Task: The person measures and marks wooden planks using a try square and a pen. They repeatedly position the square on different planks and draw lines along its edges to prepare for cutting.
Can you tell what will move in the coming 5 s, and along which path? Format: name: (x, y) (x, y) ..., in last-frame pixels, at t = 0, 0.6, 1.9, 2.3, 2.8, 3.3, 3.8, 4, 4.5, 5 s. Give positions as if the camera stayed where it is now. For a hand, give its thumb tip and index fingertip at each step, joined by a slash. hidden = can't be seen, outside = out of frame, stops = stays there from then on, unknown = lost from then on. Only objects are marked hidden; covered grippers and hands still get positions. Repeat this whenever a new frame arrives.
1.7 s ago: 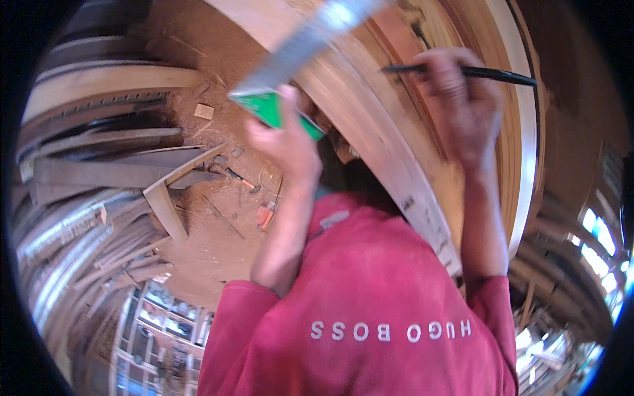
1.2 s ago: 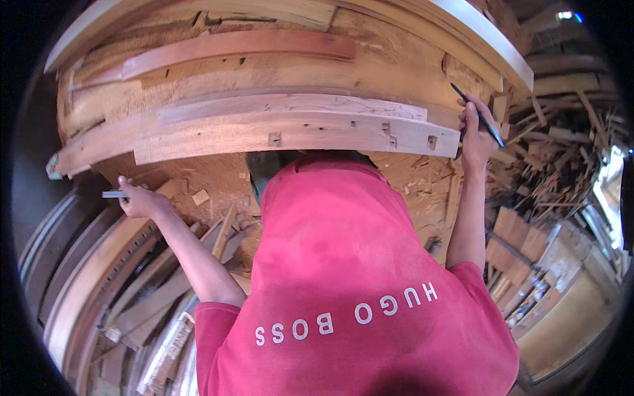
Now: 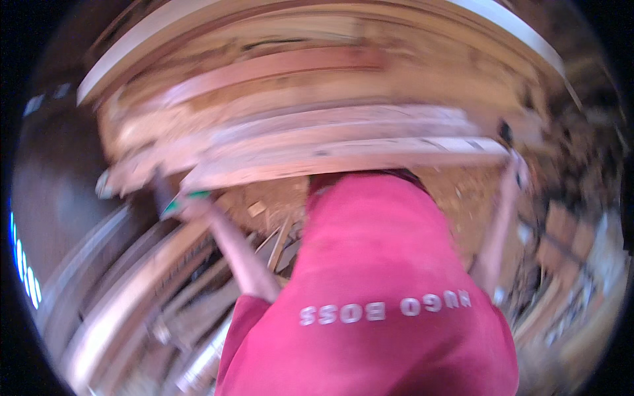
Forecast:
try square with green handle: (168, 201) (157, 156) (442, 138) (445, 136) stops
black pen: (513, 158) (488, 143) (488, 160) (482, 160) (477, 165) stops
pale wooden plank with mortise holes: (342, 158) (351, 139) (412, 142) stops
left hand: (184, 192)/(179, 193) (170, 156)/(164, 164) (434, 137)/(432, 109) (438, 137)/(435, 110) stops
right hand: (512, 156)/(511, 151) (475, 132)/(487, 134) (488, 158)/(482, 148) (471, 153)/(478, 150) (465, 157)/(472, 153) (463, 158)/(472, 153) (463, 158)/(470, 152) stops

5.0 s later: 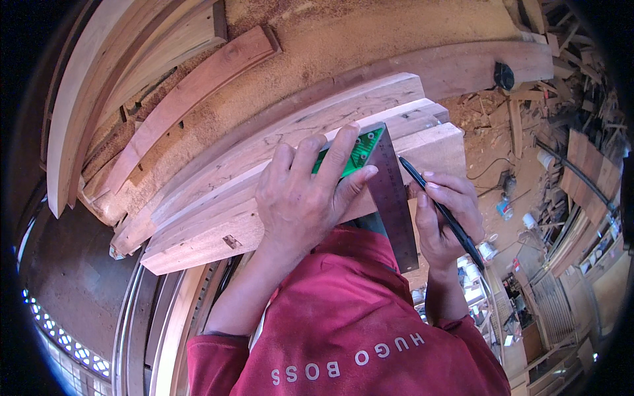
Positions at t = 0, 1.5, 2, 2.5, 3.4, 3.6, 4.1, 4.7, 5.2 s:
try square with green handle: (383, 170) (379, 169) (377, 171) (377, 176) (160, 282) (159, 258) (158, 253) (163, 250) (165, 251)
black pen: (442, 212) (458, 150) (446, 221) (462, 271) (166, 259) (152, 229) (149, 221) (144, 221) (142, 224)
left hand: (368, 175)/(347, 129) (365, 164)/(345, 123) (363, 163)/(344, 121) (365, 163)/(342, 121) (185, 294)/(167, 276) (180, 254)/(161, 252) (165, 240)/(144, 237) (161, 237)/(145, 235) (161, 235)/(147, 235)
right hand: (418, 193)/(428, 186) (413, 169)/(421, 161) (422, 200)/(428, 191) (445, 253)/(453, 246) (173, 279)/(170, 260) (162, 251)/(166, 240) (161, 244)/(162, 233) (156, 242)/(160, 234) (156, 243)/(158, 236)

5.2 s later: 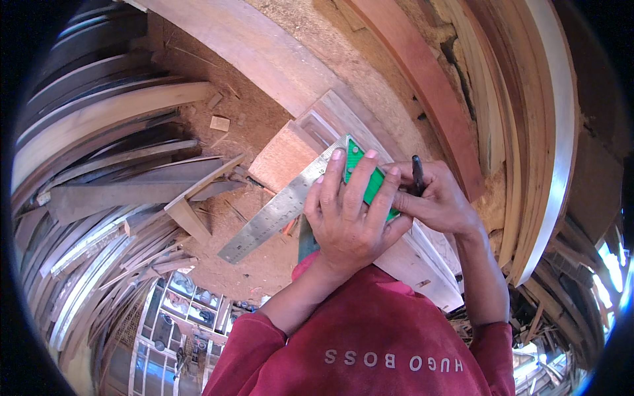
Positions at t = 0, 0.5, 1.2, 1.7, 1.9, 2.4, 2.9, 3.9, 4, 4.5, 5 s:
try square with green handle: (317, 173) (316, 167) (315, 165) (314, 165) (315, 165) (314, 165) (315, 167) (276, 215) (281, 207) (283, 198) (350, 172)
black pen: (418, 175) (412, 175) (411, 173) (410, 172) (410, 173) (411, 172) (411, 171) (281, 170) (310, 151) (306, 126) (414, 148)
pale wooden plank with mortise holes: (371, 228) (371, 228) (371, 228) (371, 228) (371, 228) (371, 228) (371, 228) (371, 228) (371, 228) (371, 228) (356, 194)
left hand: (401, 209)/(391, 173) (398, 207)/(389, 174) (397, 205)/(388, 174) (404, 204)/(388, 168) (403, 204)/(388, 170) (405, 206)/(388, 171) (399, 205)/(388, 174) (407, 211)/(379, 154) (407, 211)/(383, 166) (400, 204)/(382, 166) (412, 282)/(425, 263)
right hand: (384, 197)/(383, 188) (385, 196)/(380, 185) (383, 198)/(375, 183) (382, 195)/(374, 182) (381, 195)/(373, 183) (383, 198)/(376, 187) (385, 198)/(380, 183) (266, 202)/(278, 180) (291, 182)/(302, 164) (290, 163)/(299, 148) (397, 177)/(394, 166)

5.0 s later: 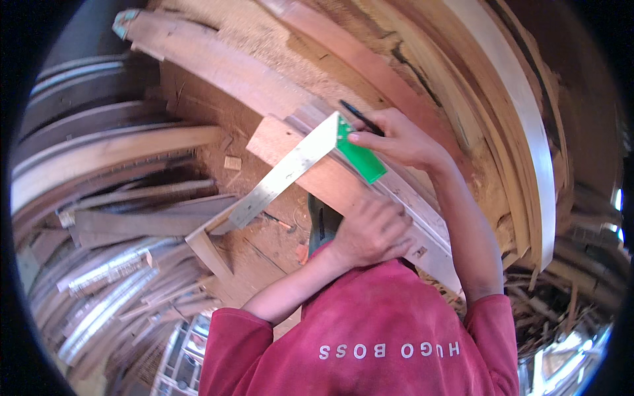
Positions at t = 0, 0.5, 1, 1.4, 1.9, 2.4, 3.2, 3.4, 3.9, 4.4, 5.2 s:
try square with green handle: (319, 145) (533, 275) (463, 329) (432, 330) (441, 297) (454, 274) (459, 273) (455, 292) (430, 329) (454, 286) (460, 271)
black pen: (362, 118) (527, 302) (438, 341) (406, 340) (414, 313) (433, 284) (438, 280) (429, 303) (413, 334) (430, 297) (437, 280)
pale wooden plank with mortise holes: (352, 196) (401, 229) (422, 225) (438, 102) (454, 119) stops
left hand: (402, 245)/(406, 219) (392, 244)/(430, 227) (400, 245)/(432, 221) (409, 109)/(438, 89) (443, 244)/(472, 236) (419, 275)/(450, 277) (431, 278)/(457, 275) (433, 283)/(463, 275) (420, 300)/(438, 296) (438, 283)/(462, 282) (428, 275)/(455, 275)
right hand: (352, 139)/(354, 137) (528, 294)/(527, 290) (449, 339)/(446, 336) (416, 339)/(412, 336) (421, 307)/(418, 302) (437, 279)/(437, 273) (444, 277)/(445, 271) (438, 298)/(438, 291) (423, 329)/(422, 327) (436, 293)/(438, 286) (444, 276)/(445, 269)

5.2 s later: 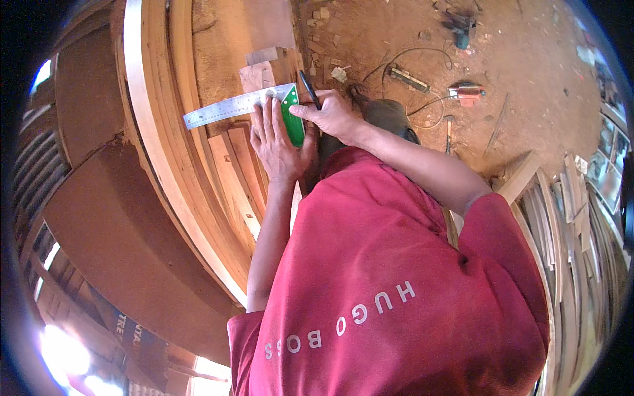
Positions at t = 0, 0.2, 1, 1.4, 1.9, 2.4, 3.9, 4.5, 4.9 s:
try square with green handle: (266, 98) (265, 99) (264, 98) (265, 98) (266, 96) (251, 102) (260, 99) (250, 234) (315, 264)
black pen: (310, 89) (309, 91) (309, 92) (309, 92) (311, 82) (257, 70) (361, 34) (299, 149) (275, 230)
right hand: (292, 108)/(287, 108) (292, 109)/(288, 110) (293, 108)/(288, 111) (294, 108)/(289, 111) (297, 93)/(297, 95) (244, 84)/(250, 73) (339, 46)/(342, 38) (281, 159)/(287, 150) (279, 233)/(273, 230)

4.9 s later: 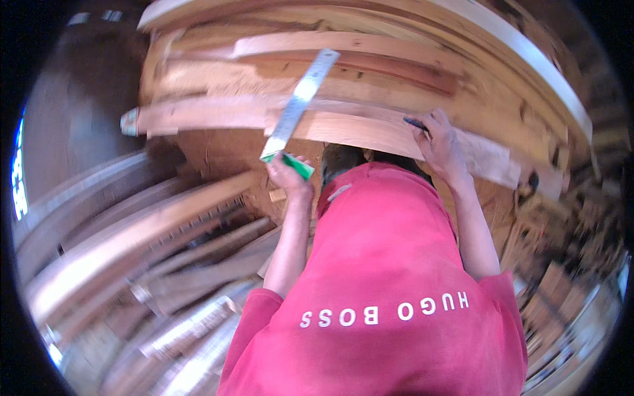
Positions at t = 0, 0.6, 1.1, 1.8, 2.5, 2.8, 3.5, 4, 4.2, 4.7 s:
try square with green handle: (289, 124) (305, 124) (297, 125) (299, 127) (299, 126) (299, 128) (296, 128) (300, 124) (298, 128) (242, 165)
black pen: (418, 125) (369, 127) (371, 121) (335, 102) (308, 82) (278, 98) (267, 95) (268, 82) (273, 103) (410, 56)
left hand: (278, 154)/(280, 152) (312, 138)/(306, 144) (305, 131)/(298, 141) (308, 134)/(297, 144) (307, 135)/(299, 143) (305, 133)/(297, 143) (305, 133)/(296, 143) (309, 133)/(299, 142) (309, 134)/(296, 143) (252, 165)/(260, 165)
right hand: (415, 130)/(414, 119) (375, 132)/(363, 118) (375, 125)/(366, 117) (335, 107)/(328, 102) (297, 95)/(308, 93) (269, 115)/(278, 109) (265, 111)/(269, 102) (262, 95)/(270, 90) (272, 112)/(270, 105) (393, 64)/(392, 64)

